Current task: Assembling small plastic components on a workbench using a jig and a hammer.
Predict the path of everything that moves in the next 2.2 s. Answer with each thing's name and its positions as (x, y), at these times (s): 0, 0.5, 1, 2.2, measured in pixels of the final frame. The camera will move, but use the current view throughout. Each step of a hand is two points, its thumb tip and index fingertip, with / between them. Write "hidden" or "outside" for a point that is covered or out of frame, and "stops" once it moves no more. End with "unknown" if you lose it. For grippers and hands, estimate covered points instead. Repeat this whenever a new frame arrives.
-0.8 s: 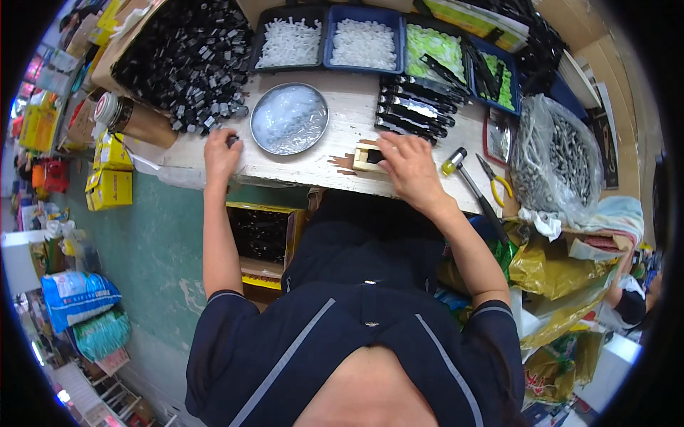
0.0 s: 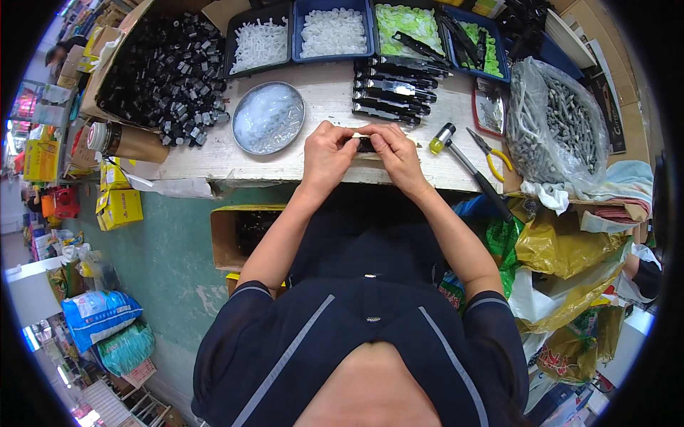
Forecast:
small black plastic cap: (356, 142) (353, 146) (339, 151) hidden
left hand: (355, 141)/(353, 136) (350, 142)/(348, 138) (334, 42)/(321, 32) (371, 129)/(377, 118)
right hand: (373, 137)/(364, 130) (371, 138)/(364, 133) (499, 123)/(495, 117) (428, 124)/(425, 121)

